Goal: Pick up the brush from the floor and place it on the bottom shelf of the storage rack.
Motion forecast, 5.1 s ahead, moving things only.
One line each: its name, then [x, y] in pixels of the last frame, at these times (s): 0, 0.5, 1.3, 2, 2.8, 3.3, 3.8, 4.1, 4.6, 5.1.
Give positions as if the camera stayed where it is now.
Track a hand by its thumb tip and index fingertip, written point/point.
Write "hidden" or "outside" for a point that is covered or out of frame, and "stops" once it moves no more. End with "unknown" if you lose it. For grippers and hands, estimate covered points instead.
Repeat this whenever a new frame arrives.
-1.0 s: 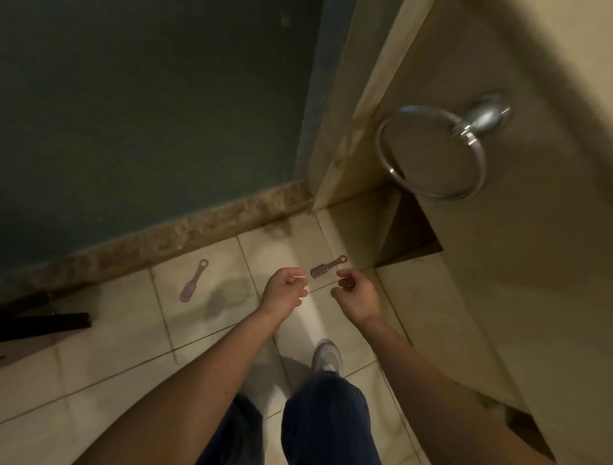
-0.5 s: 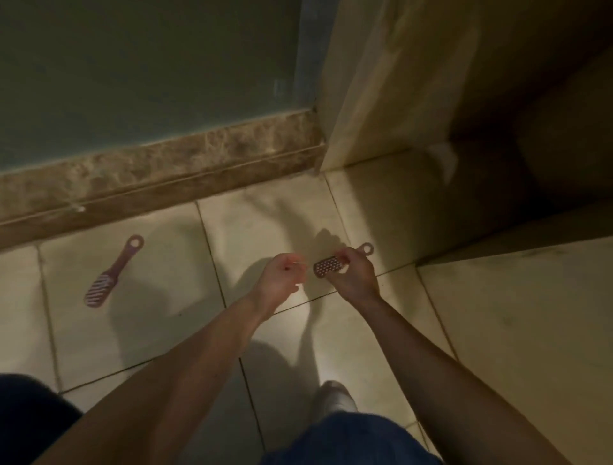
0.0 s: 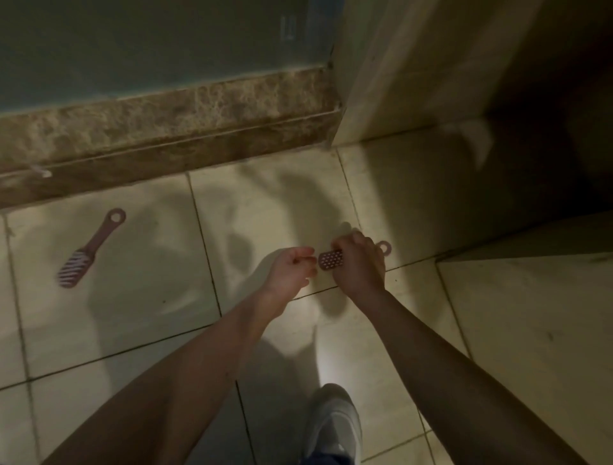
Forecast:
pink scrub brush: [352, 255] [300, 276] [66, 317] [19, 358] outside hidden hidden hidden hidden hidden
pink scrub brush: [90, 249] [90, 249] [90, 249] [105, 255] outside hidden hidden hidden hidden hidden
left hand: [313, 262]/[313, 252] [271, 250]/[282, 249] [65, 286]/[94, 278] [14, 330]/[48, 316] outside unknown
right hand: [337, 263]/[331, 245] [285, 259]/[297, 252] [95, 276]/[80, 275] [82, 275]/[77, 261] outside unknown

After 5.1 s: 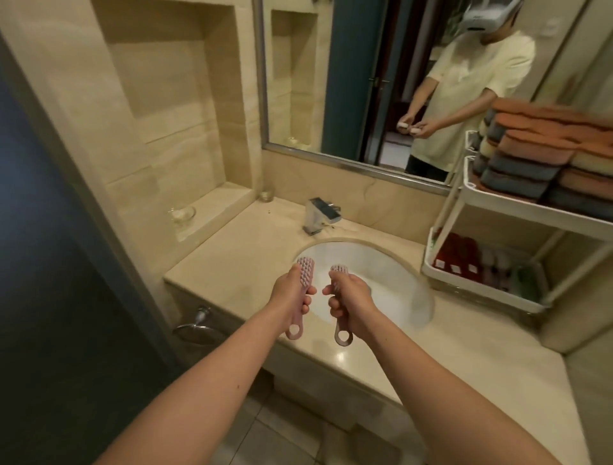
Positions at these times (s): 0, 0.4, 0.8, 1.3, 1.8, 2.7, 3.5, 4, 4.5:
pink scrub brush: [300, 297] [364, 281] [408, 271] [457, 272] [485, 263] [494, 265] [526, 269] stops
pink scrub brush: [342, 305] [400, 286] [441, 278] [496, 278] [528, 272] [526, 272] [546, 270] [549, 279] [544, 280]
left hand: [296, 266]/[310, 278] [361, 251]/[373, 267] [414, 250]/[422, 261] [461, 272]/[471, 266] [489, 258]/[493, 259] [499, 261]/[501, 267] [533, 270]/[542, 270] [534, 274]/[540, 273] [533, 276]/[544, 281]
right hand: [329, 277]/[331, 283] [397, 283]/[387, 277] [440, 279]/[435, 269] [497, 279]/[490, 277] [529, 280]/[535, 271] [523, 280]/[517, 271] [540, 293]/[533, 290] [539, 296]/[534, 294] [530, 297]/[530, 299]

